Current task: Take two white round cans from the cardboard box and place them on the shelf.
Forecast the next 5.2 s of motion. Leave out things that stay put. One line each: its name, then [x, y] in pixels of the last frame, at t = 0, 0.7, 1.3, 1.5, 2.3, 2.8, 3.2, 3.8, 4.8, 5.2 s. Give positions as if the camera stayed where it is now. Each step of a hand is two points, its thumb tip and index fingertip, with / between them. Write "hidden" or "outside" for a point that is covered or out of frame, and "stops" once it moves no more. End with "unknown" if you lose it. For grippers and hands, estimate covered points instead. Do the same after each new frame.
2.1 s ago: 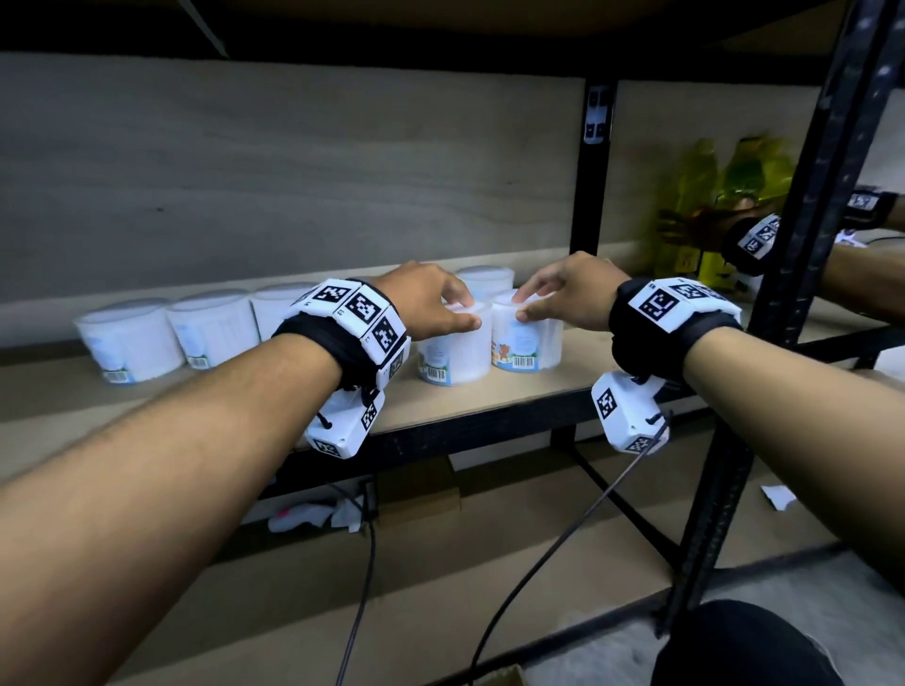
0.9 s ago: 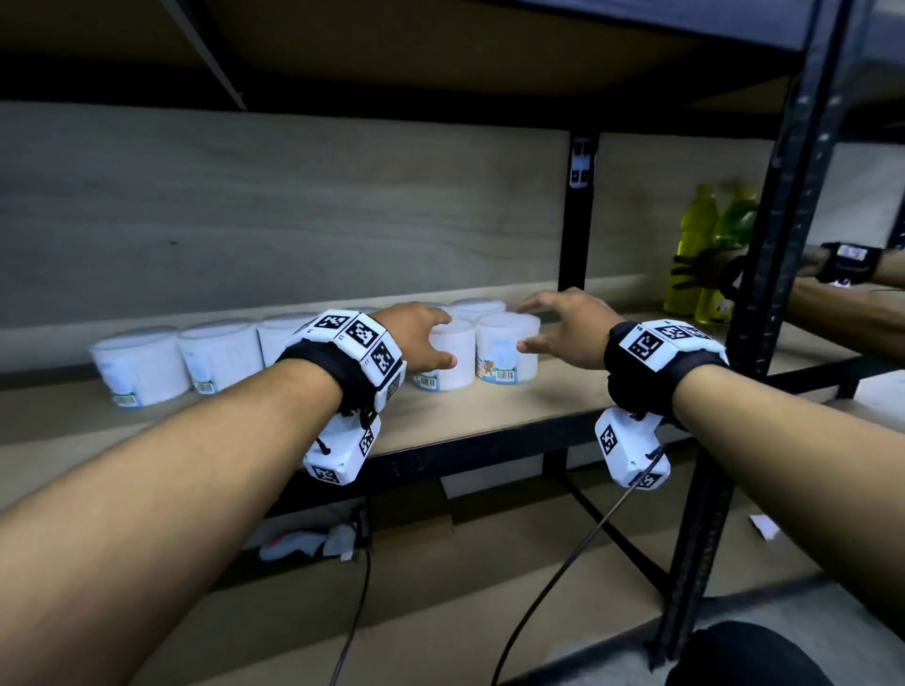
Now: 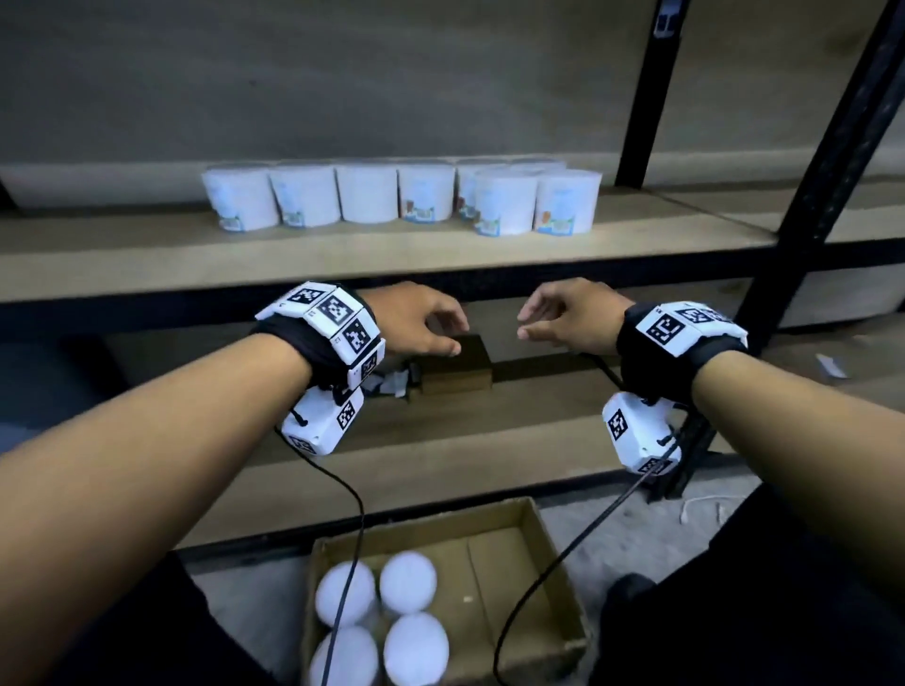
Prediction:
white round cotton bud can: [345, 593] [345, 593] [354, 579] [357, 583] [361, 580] [375, 536] [386, 493] [393, 364] [378, 237] [381, 239]
white round cotton bud can: [407, 581] [407, 581] [395, 570] [396, 575] [396, 573] [420, 527] [440, 485] [471, 355] [458, 234] [459, 235]
left hand: [461, 349]/[467, 332] [358, 536]/[363, 507] [368, 601]/[380, 536] [372, 597]/[379, 540] [371, 595]/[372, 552] [380, 562]/[384, 503] [395, 513]/[399, 453] [410, 363]/[412, 325] [400, 195]/[394, 169] [408, 197]/[390, 186]
right hand: [514, 335]/[524, 324] [421, 514]/[421, 487] [386, 594]/[394, 529] [387, 601]/[394, 543] [389, 598]/[393, 547] [414, 547]/[416, 493] [429, 503]/[431, 444] [456, 357]/[455, 315] [434, 193]/[444, 181] [443, 204]/[450, 184]

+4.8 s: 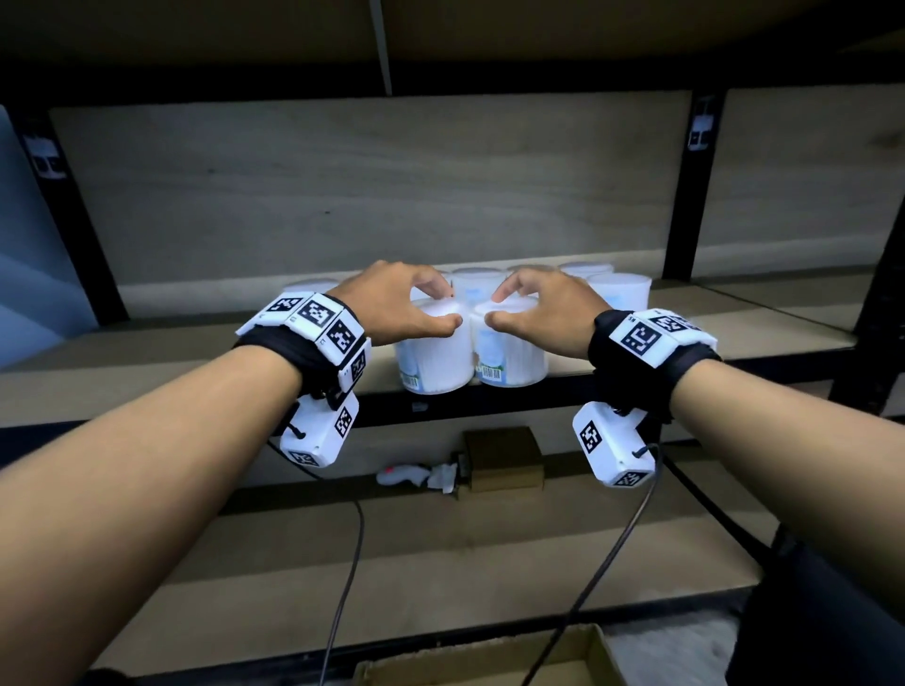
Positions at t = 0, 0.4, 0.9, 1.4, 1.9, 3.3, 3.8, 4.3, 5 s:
white round cotton bud can: [434, 351] [436, 352] [437, 351] [436, 338] [435, 322] stops
white round cotton bud can: [511, 347] [511, 346] [511, 343] [504, 334] [496, 321] [500, 305] stops
left hand: [458, 320]/[451, 295] [465, 323]/[448, 309] [446, 318]/[447, 320] [440, 319]/[447, 306] [438, 306]/[444, 293] [439, 442]/[457, 422] [393, 679]/[408, 656] outside outside
right hand: [489, 316]/[497, 303] [497, 326]/[503, 306] [527, 310]/[500, 313] [516, 303]/[492, 302] [506, 291]/[484, 291] [490, 436]/[498, 428] outside/[465, 672] outside outside

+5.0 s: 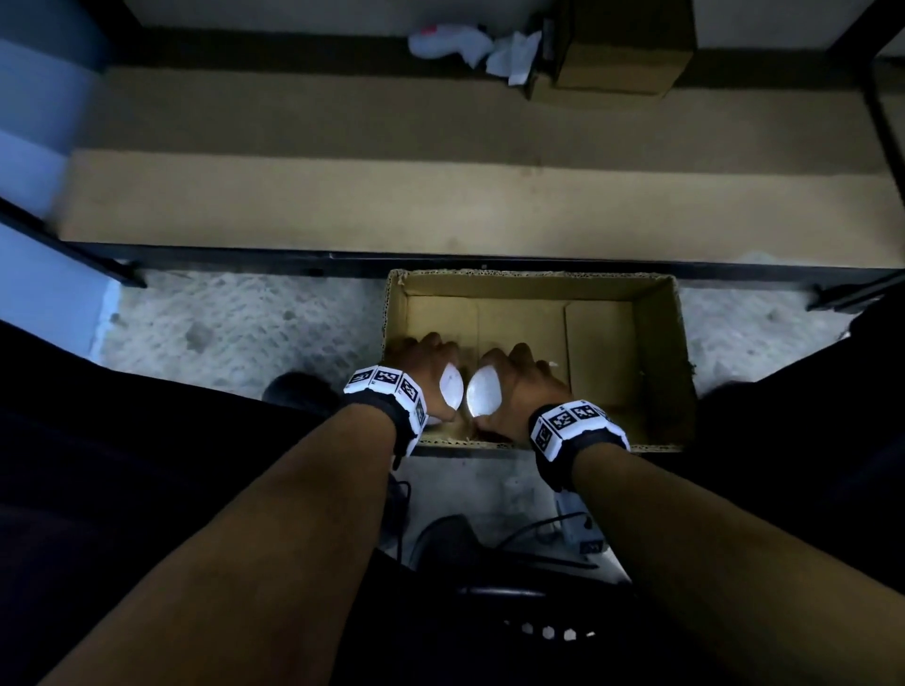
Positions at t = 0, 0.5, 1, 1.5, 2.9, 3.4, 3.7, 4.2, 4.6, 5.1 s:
white round cotton bud can: [448, 386] [449, 382] [447, 354] [450, 266] hidden hidden hidden hidden hidden hidden
white round cotton bud can: [484, 390] [491, 384] [501, 353] [549, 267] hidden hidden hidden hidden hidden hidden
left hand: [458, 421]/[454, 369] [447, 421]/[459, 367] [448, 389]/[458, 322] [452, 301]/[472, 198] unknown
right hand: [477, 413]/[492, 370] [488, 406]/[490, 357] [494, 389]/[497, 310] [534, 304]/[538, 181] unknown

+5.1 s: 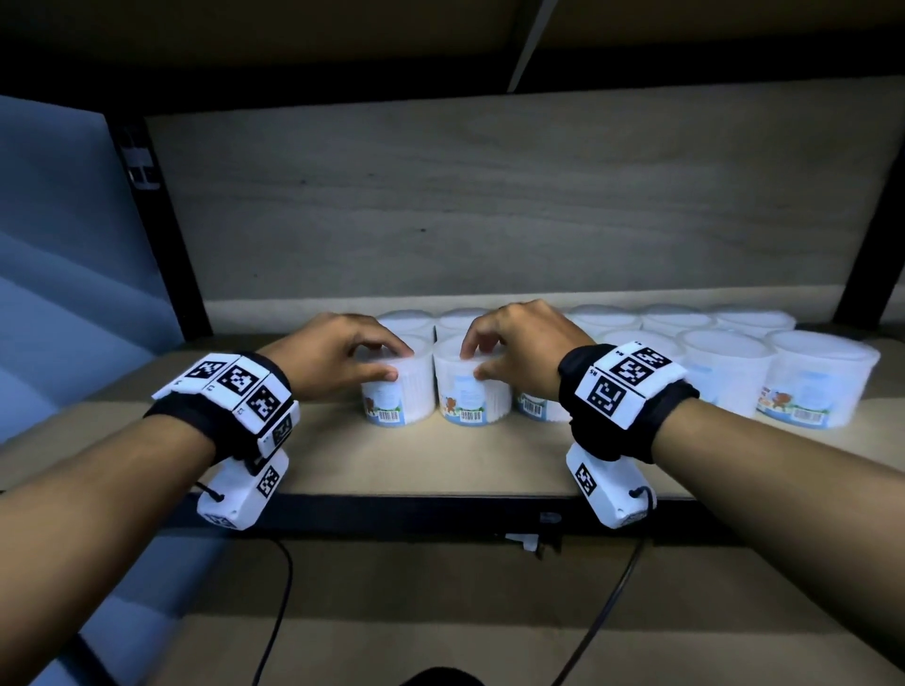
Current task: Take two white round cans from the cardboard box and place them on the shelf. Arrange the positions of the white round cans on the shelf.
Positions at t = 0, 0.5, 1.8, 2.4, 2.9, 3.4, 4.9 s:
white round cotton bud can: [724, 369] [724, 369] [731, 381] [747, 393] [774, 414] [813, 435] [803, 439]
white round cotton bud can: [816, 379] hidden [819, 385] [850, 395] [900, 415] outside outside
white round cotton bud can: [397, 385] [411, 363] stops
white round cotton bud can: [472, 385] [484, 353] stops
left hand: [394, 376]/[409, 356] [507, 337]/[522, 311] [767, 363]/[762, 340] [786, 375]/[782, 354] [820, 393]/[809, 368] [879, 418]/[857, 385] outside/[811, 372]
right hand: [478, 370]/[466, 353] [573, 319]/[566, 303] [803, 362]/[792, 339] [829, 374]/[815, 353] [867, 393]/[845, 369] outside/[888, 384] outside/[889, 376]

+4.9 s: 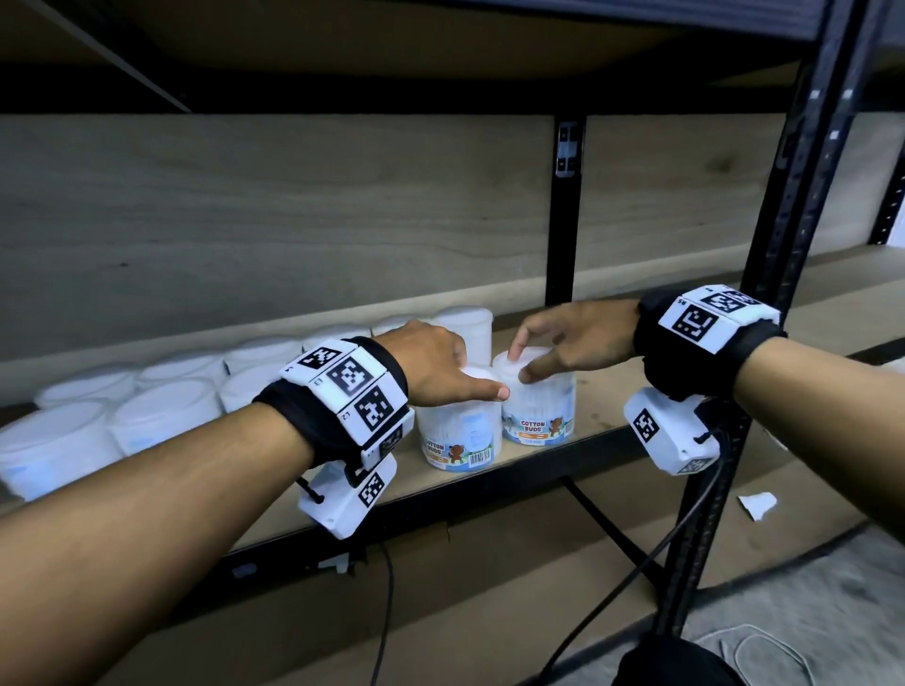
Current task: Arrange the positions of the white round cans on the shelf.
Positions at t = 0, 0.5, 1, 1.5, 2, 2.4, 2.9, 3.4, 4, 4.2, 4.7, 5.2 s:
white round cotton bud can: [537, 403] [540, 403] [532, 406] [532, 406] [529, 406] [499, 438] stops
white round cotton bud can: hidden hidden hidden hidden hidden [284, 414] [284, 414] [279, 417] [275, 431] [270, 438] [254, 472] [250, 487]
white round cotton bud can: [365, 402] [365, 402] [365, 402] [365, 402] [365, 402] [365, 402] [365, 402] [351, 398] [351, 409] [350, 419] [346, 449] [347, 460]
left hand: [511, 389]/[467, 367] [475, 399]/[499, 367] [501, 396]/[471, 373] [505, 384]/[454, 368] [480, 367]/[439, 344] [367, 356]/[346, 328] [295, 381]/[289, 327] [306, 394]/[304, 354] [299, 409]/[304, 370] [296, 419]/[301, 378] [283, 452]/[293, 400] [274, 467]/[294, 403]
right hand: [519, 377]/[511, 361] [515, 385]/[518, 364] [527, 387]/[509, 367] [530, 390]/[509, 370] [509, 371]/[503, 358] [427, 351]/[428, 335] [329, 362]/[329, 323] [328, 386]/[321, 351] [336, 393]/[319, 363] [336, 403]/[319, 373] [332, 434]/[304, 401] [306, 438]/[306, 398]

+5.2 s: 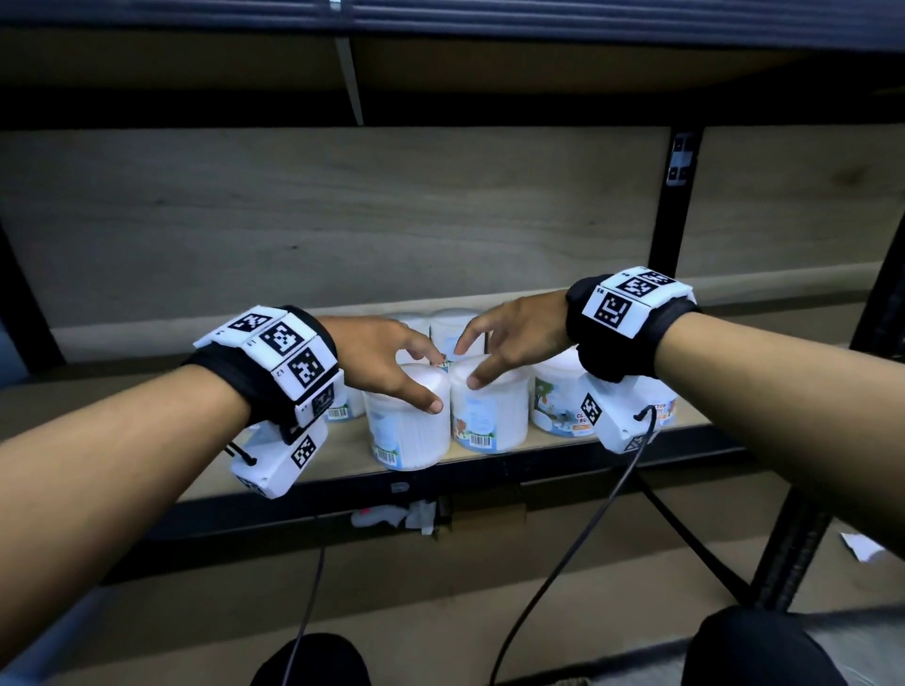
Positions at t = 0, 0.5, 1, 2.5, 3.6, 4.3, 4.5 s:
left hand: [443, 403]/[447, 360] [439, 394]/[443, 361] [454, 385]/[414, 362] [462, 386]/[418, 363] [446, 362]/[403, 352] [285, 373]/[285, 324] [281, 382]/[287, 326]
right hand: [466, 384]/[457, 357] [480, 385]/[462, 368] [513, 381]/[474, 371] [489, 388]/[470, 372] [464, 367]/[459, 357] [317, 355]/[317, 328] [312, 354]/[310, 316]

